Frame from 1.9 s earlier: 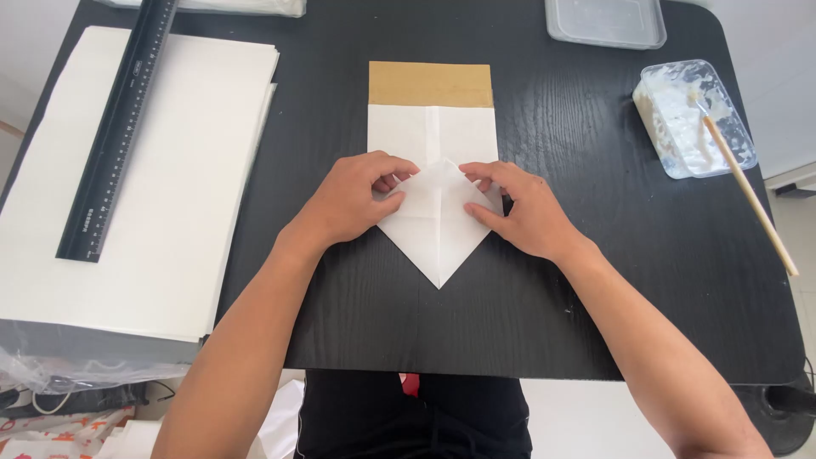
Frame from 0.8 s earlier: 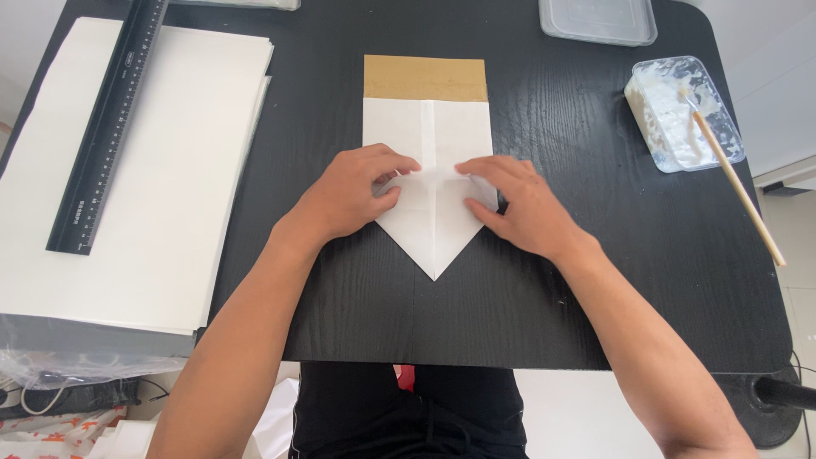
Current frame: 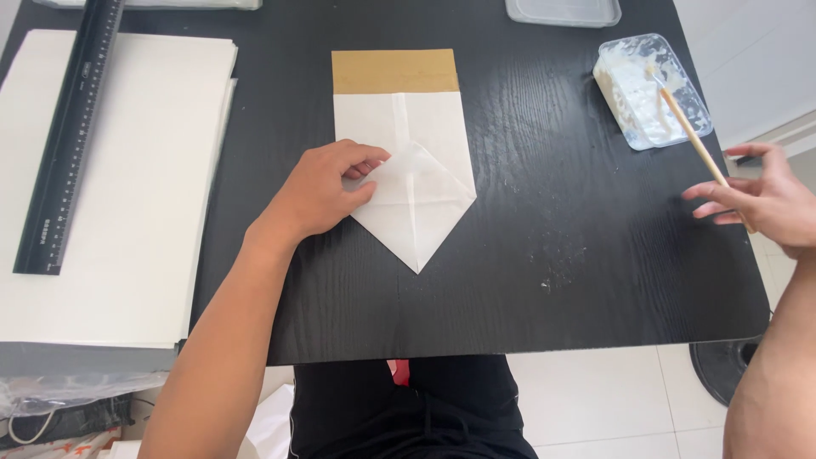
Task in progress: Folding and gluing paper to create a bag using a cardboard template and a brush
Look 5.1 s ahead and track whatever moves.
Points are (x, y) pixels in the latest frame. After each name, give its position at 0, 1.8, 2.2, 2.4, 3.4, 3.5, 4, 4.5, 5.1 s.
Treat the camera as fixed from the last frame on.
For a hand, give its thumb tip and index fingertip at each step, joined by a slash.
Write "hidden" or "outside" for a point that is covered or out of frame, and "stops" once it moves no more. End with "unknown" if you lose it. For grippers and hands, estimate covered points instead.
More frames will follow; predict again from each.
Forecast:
wooden-handled glue brush: (700, 148) hidden (550, 228) (514, 245) (504, 241) (499, 246) (512, 232) (494, 248) (502, 237)

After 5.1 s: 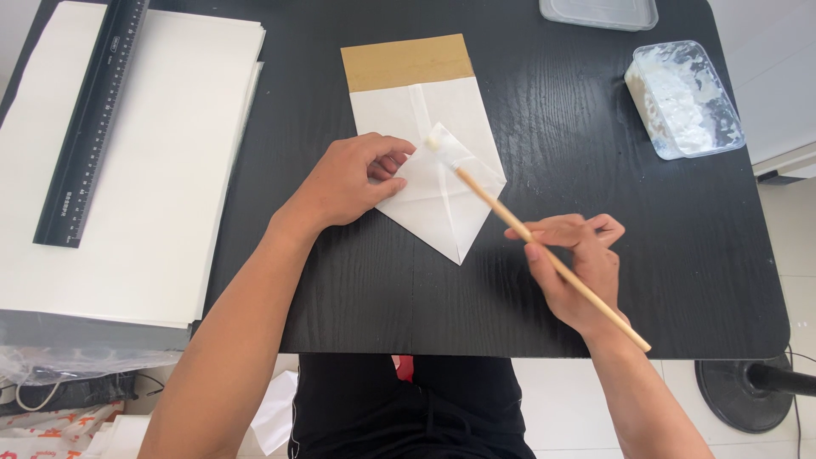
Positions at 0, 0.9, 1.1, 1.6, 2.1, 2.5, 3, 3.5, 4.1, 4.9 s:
wooden-handled glue brush: (529, 238) (526, 248) (546, 239) (543, 242) (524, 249) (523, 250) (520, 255) (531, 246) (531, 239) (641, 163)
right hand: (525, 243)/(531, 238) (521, 249)/(528, 249) (553, 240)/(556, 242) (540, 244)/(539, 238) (514, 248)/(519, 246) (512, 250)/(519, 247) (513, 250)/(516, 249) (520, 248)/(524, 246) (527, 240)/(531, 236) (626, 161)/(627, 152)

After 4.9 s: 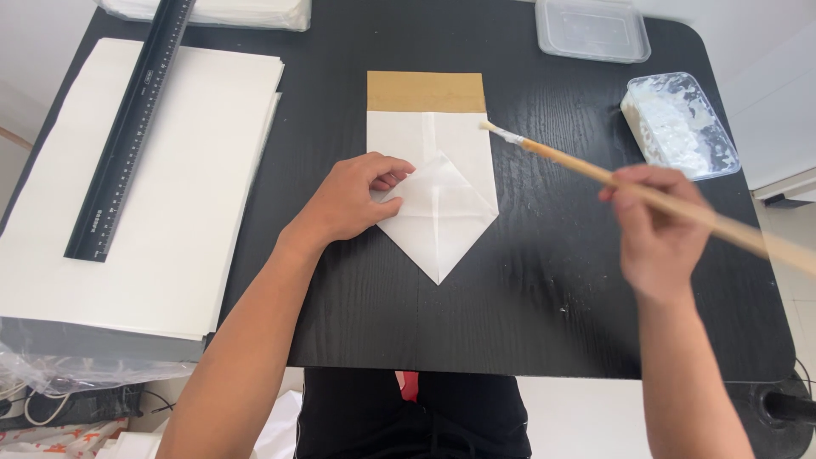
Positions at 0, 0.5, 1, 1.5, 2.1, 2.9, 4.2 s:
wooden-handled glue brush: (631, 189) (612, 124) (606, 129) (607, 134) (616, 136) (603, 143) (615, 144)
right hand: (617, 187)/(618, 178) (589, 124)/(580, 126) (579, 127)/(570, 128) (578, 134)/(568, 134) (581, 139)/(571, 140) (570, 145)/(560, 148) (574, 145)/(567, 145)

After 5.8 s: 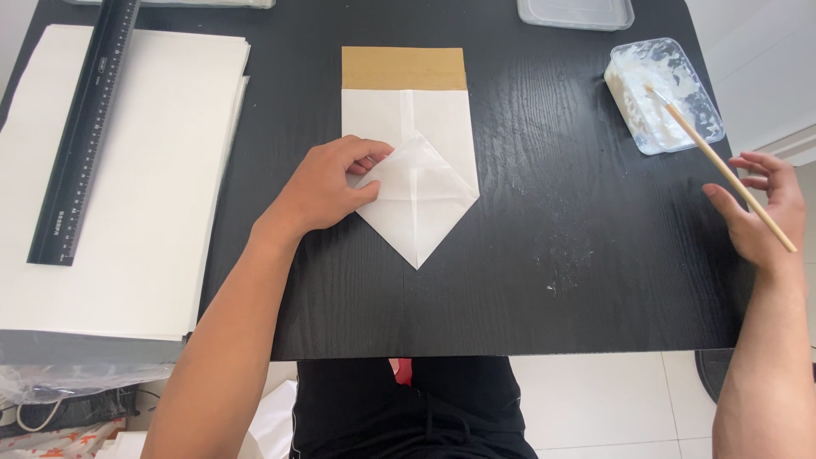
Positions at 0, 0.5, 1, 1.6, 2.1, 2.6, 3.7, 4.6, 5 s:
left hand: (371, 183)/(392, 155) (374, 188)/(387, 155) (375, 188)/(388, 153) (377, 184)/(394, 167) (380, 184)/(394, 174) (378, 190)/(394, 185) (387, 205)/(400, 205) stops

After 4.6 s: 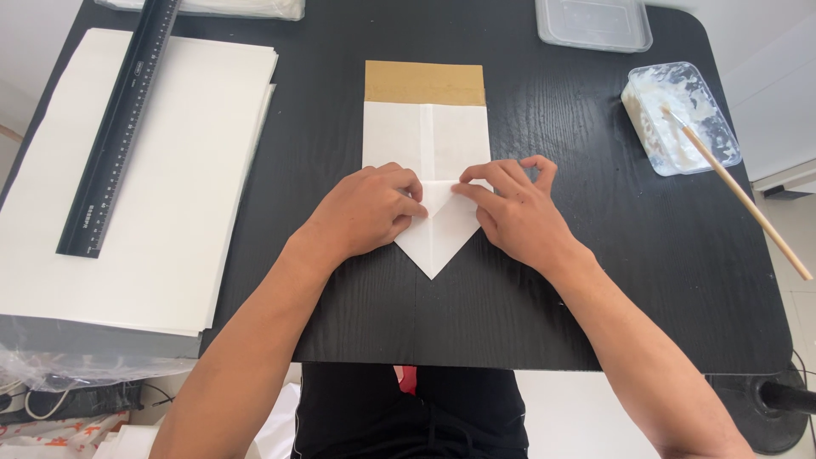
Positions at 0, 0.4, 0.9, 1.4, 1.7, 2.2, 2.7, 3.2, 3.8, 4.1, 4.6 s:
white paper bag with brown cardboard template: (427, 158) (427, 158) (427, 159) (429, 158) (428, 158) (427, 158) (429, 160) (429, 163) (429, 165) (430, 169) (438, 247)
left hand: (408, 215)/(419, 218) (409, 216)/(418, 220) (409, 215)/(417, 221) (382, 187)/(392, 191) (406, 206)/(417, 212) (408, 213)/(421, 217) (388, 268)/(404, 249) (399, 279)/(413, 256) (407, 301)/(424, 279) (416, 316)/(427, 292) (434, 374)/(429, 353)
right hand: (486, 199)/(461, 196) (479, 209)/(449, 201) (466, 220)/(436, 213) (480, 206)/(452, 198) (491, 199)/(463, 192) (470, 219)/(444, 219) (474, 265)/(455, 252) (487, 274)/(465, 254) (477, 290)/(439, 285) (469, 299)/(446, 283) (457, 386)/(462, 372)

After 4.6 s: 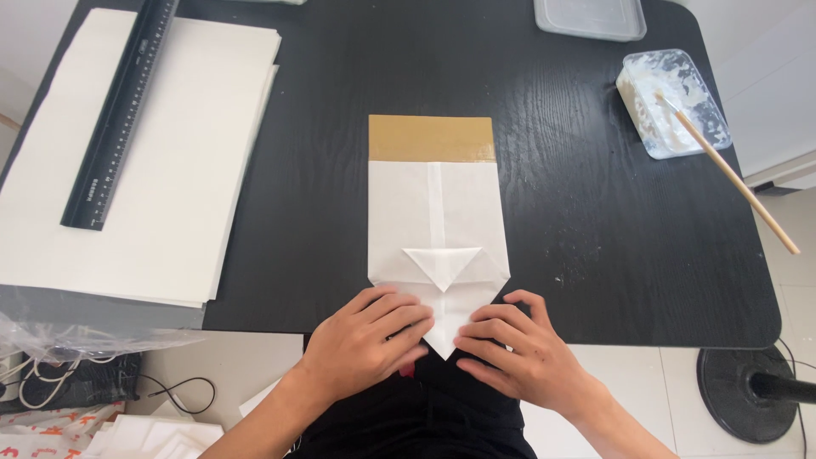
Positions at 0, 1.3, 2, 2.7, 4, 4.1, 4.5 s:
white paper bag with brown cardboard template: (437, 222) (432, 245) (431, 248) (439, 240) stops
left hand: (433, 344)/(428, 323) (407, 341)/(400, 347) (409, 337)/(404, 350) (444, 352)/(448, 351) (444, 359)/(436, 357) (433, 351)/(428, 343) (415, 342)/(415, 340)
right hand: (455, 357)/(460, 342) (481, 344)/(484, 332) (482, 338)/(485, 339) (481, 335)/(482, 336) (462, 356)/(464, 353) (465, 352)/(469, 340) (470, 342)/(469, 342)

